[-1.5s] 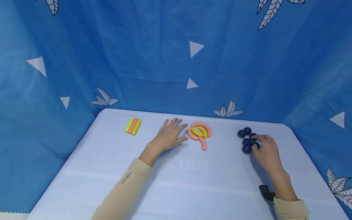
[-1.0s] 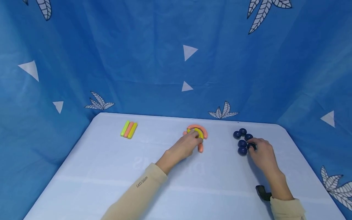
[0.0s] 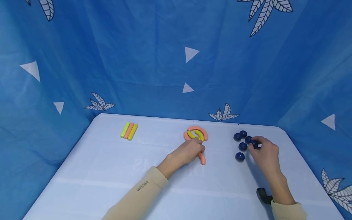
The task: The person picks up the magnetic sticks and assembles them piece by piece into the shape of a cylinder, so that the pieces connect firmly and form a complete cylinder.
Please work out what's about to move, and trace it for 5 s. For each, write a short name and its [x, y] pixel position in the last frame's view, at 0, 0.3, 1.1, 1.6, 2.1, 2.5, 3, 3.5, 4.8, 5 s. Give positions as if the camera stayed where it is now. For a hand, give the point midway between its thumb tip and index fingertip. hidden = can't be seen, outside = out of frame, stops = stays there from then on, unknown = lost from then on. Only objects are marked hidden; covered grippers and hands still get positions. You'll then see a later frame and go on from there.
dark blue magnetic ball: [256, 145] [243, 145] [189, 150] [185, 151] [179, 149] [172, 146] [169, 143] [172, 146] [169, 147] [169, 146]
pink curved magnetic stick: [202, 158] [195, 159] [179, 151] [178, 152] [169, 151] [161, 151] [159, 149] [162, 154] [163, 163] [163, 162]
pink curved magnetic stick: [186, 136] [186, 136] [186, 136] [186, 136] [184, 135] [182, 144] [180, 147] [181, 151] [178, 149] [178, 148]
left hand: [199, 155] [191, 161] [176, 154] [179, 155] [172, 153] [165, 150] [164, 148] [166, 151] [173, 150] [174, 149]
right hand: [253, 143] [238, 143] [185, 151] [184, 152] [184, 145] [183, 150] [180, 147] [180, 148] [200, 149] [214, 175]

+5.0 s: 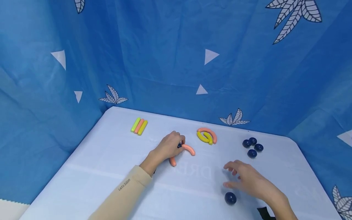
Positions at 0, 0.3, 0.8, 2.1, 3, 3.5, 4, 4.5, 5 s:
dark blue magnetic ball: [179, 145] hidden hidden [173, 150] [172, 150] [173, 150] hidden hidden hidden
dark blue magnetic ball: [230, 198] [228, 197] [206, 162] [189, 142] stops
dark blue magnetic ball: [252, 153] [252, 153] [252, 153] hidden [236, 153] [196, 159] [187, 160] stops
pink curved magnetic stick: [189, 149] [189, 148] [186, 145] [180, 140] stops
left hand: [184, 149] [186, 148] [182, 147] [177, 143] stops
right hand: [223, 178] [227, 201] [205, 166] [237, 144] [236, 155] [195, 160] [183, 163] [187, 154] [205, 144]

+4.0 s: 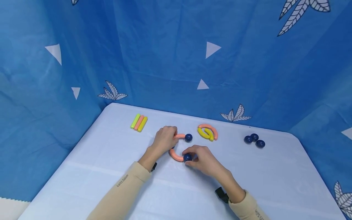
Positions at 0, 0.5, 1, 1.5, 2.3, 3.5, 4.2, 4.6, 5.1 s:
dark blue magnetic ball: hidden hidden hidden hidden [174, 149] [178, 152] [176, 150] [176, 151] [182, 154]
dark blue magnetic ball: [189, 137] [189, 138] [189, 138] [189, 139] [190, 139] [195, 144] [192, 140] [186, 135] [185, 136]
dark blue magnetic ball: [188, 158] [188, 159] [188, 158] [188, 159] [189, 160] [194, 165] [193, 159] [197, 151] [201, 148]
pink curved magnetic stick: [175, 156] [176, 157] [176, 157] [176, 157] [177, 158] [182, 163] [181, 160] [186, 157] [193, 157]
pink curved magnetic stick: [179, 136] [179, 137] [180, 137] [180, 137] [181, 137] [186, 141] [183, 138] [179, 137] [178, 144]
yellow curved magnetic stick: [210, 133] [210, 133] [208, 131] [211, 139] [209, 152] [199, 154] [197, 150] [195, 141] [195, 138]
left hand: [176, 139] [177, 139] [177, 140] [177, 140] [178, 141] [183, 144] [181, 142] [177, 142] [164, 132]
right hand: [183, 161] [188, 151] [206, 141] [210, 148] [209, 154] [198, 151] [190, 151] [196, 147] [198, 144]

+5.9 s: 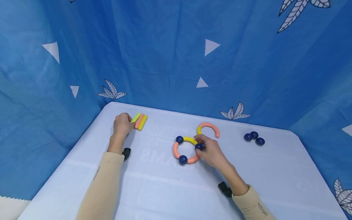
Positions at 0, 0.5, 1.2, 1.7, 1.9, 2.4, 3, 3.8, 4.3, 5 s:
dark blue magnetic ball: [183, 159] [184, 160] [185, 159] [181, 165] [181, 167] [181, 167] [181, 167] [182, 148] [184, 147] [181, 141]
dark blue magnetic ball: [179, 140] [179, 140] [181, 140] [187, 145] [189, 147] [189, 147] [189, 149] [201, 143] [202, 143] [199, 145]
dark blue magnetic ball: [199, 147] [199, 146] [201, 146] [202, 161] [204, 165] [203, 166] [203, 167] [198, 163] [198, 163] [186, 160]
pink curved magnetic stick: [194, 159] [195, 159] [195, 159] [193, 170] [193, 173] [193, 174] [193, 174] [186, 160] [187, 159] [178, 152]
pink curved magnetic stick: [175, 150] [176, 150] [176, 150] [178, 155] [179, 155] [180, 155] [180, 155] [191, 142] stops
yellow curved magnetic stick: [190, 140] [190, 139] [191, 140] [195, 147] [200, 156] [199, 154] [197, 151] [204, 157] [205, 158] [197, 159]
lime green straight magnetic stick: [135, 119] [162, 113] [183, 131] [191, 139] [193, 142] [193, 141] [193, 140] [206, 134] [207, 135] [205, 138]
pink straight magnetic stick: [139, 122] [139, 122] [139, 122] [139, 122] [139, 122] [142, 116] [136, 114] [179, 128] [186, 136] [181, 131]
left hand: [131, 122] [160, 120] [181, 141] [187, 146] [188, 146] [141, 117] [135, 119] [179, 130] [186, 145] [181, 142]
right hand: [195, 145] [195, 144] [196, 145] [191, 146] [190, 146] [190, 148] [188, 151] [201, 145] [201, 146] [199, 149]

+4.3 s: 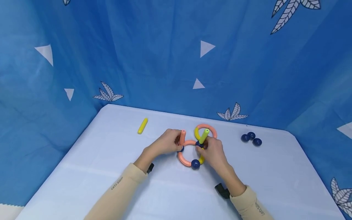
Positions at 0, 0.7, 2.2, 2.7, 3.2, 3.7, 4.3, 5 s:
dark blue magnetic ball: [181, 149] [178, 143] [190, 151] [191, 150] [197, 145] [199, 144] stops
dark blue magnetic ball: [199, 144] [197, 147] [200, 172] [200, 172] [198, 167] [199, 165] [199, 165] [189, 163]
dark blue magnetic ball: [195, 164] [183, 162] [177, 168] [177, 165] [179, 153] [181, 150] [183, 150] [181, 144]
pink curved magnetic stick: [184, 161] [175, 154] [180, 155] [182, 153] [187, 145] [189, 143] stops
pink curved magnetic stick: [189, 143] [187, 141] [199, 161] [200, 162] [203, 155] hidden hidden [199, 158]
yellow curved magnetic stick: [202, 159] [194, 160] [188, 177] [187, 176] [185, 165] [186, 163] [187, 163] [179, 156]
lime green straight magnetic stick: [204, 136] [201, 139] [206, 166] [206, 166] [204, 161] [204, 159] [204, 159] [193, 157]
pink straight magnetic stick: [182, 137] [178, 133] [194, 142] [196, 142] [202, 138] [204, 136] stops
yellow straight magnetic stick: [143, 126] [143, 126] [143, 126] [145, 124] [155, 127] [185, 134] [185, 140] [183, 134]
left hand: [183, 146] [177, 143] [176, 136] [143, 125] [154, 127] [184, 137] [183, 152] [182, 145]
right hand: [199, 147] [196, 150] [188, 152] [191, 152] [196, 147] [198, 145] [198, 145] [206, 146]

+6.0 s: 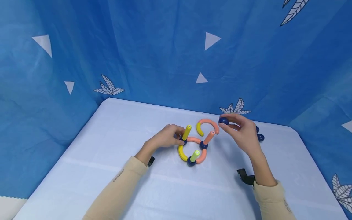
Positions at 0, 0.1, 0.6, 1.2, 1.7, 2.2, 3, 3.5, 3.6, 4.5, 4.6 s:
dark blue magnetic ball: [203, 145] [203, 145] [203, 146] [203, 146] [203, 145] [201, 145] [195, 138] [189, 130] [188, 128] stops
dark blue magnetic ball: [191, 162] [191, 161] [191, 162] [191, 162] [191, 163] [192, 164] [194, 158] [194, 148] [194, 146] stops
dark blue magnetic ball: [184, 141] [184, 141] [183, 142] [183, 142] [183, 142] [181, 144] [176, 143] [174, 140] stops
dark blue magnetic ball: [223, 122] [219, 124] [213, 129] [213, 130] [212, 130] [211, 130] [203, 121] [195, 112] [194, 110] stops
dark blue magnetic ball: [257, 129] [257, 129] [257, 129] [247, 131] [242, 132] [238, 135] [225, 127] [210, 126] [208, 128] [204, 129] [204, 129]
pink curved magnetic stick: [194, 140] [194, 139] [194, 140] [194, 140] [193, 140] [191, 141] [186, 137] [181, 130] stops
pink curved magnetic stick: [202, 157] [202, 157] [202, 157] [202, 157] [203, 157] [203, 157] [198, 145] [195, 137] stops
yellow curved magnetic stick: [181, 155] [181, 154] [181, 154] [181, 155] [181, 155] [181, 157] [182, 156] [184, 151] stops
lime green straight magnetic stick: [195, 156] [195, 156] [195, 156] [195, 156] [195, 156] [196, 158] [198, 151] [198, 141] [199, 139] stops
pink straight magnetic stick: [209, 137] [209, 137] [208, 138] [208, 139] [207, 139] [206, 138] [198, 130] [192, 121] stops
yellow straight magnetic stick: [187, 133] [187, 133] [187, 132] [186, 133] [186, 133] [184, 135] [177, 134] [173, 131] stops
left hand: [185, 143] [185, 143] [185, 142] [185, 143] [184, 144] [182, 149] [179, 148] [177, 143] stops
right hand: [222, 121] [218, 123] [211, 130] [230, 120] [238, 132] [238, 134] [225, 126] [210, 125] [207, 127] [208, 123] [211, 122]

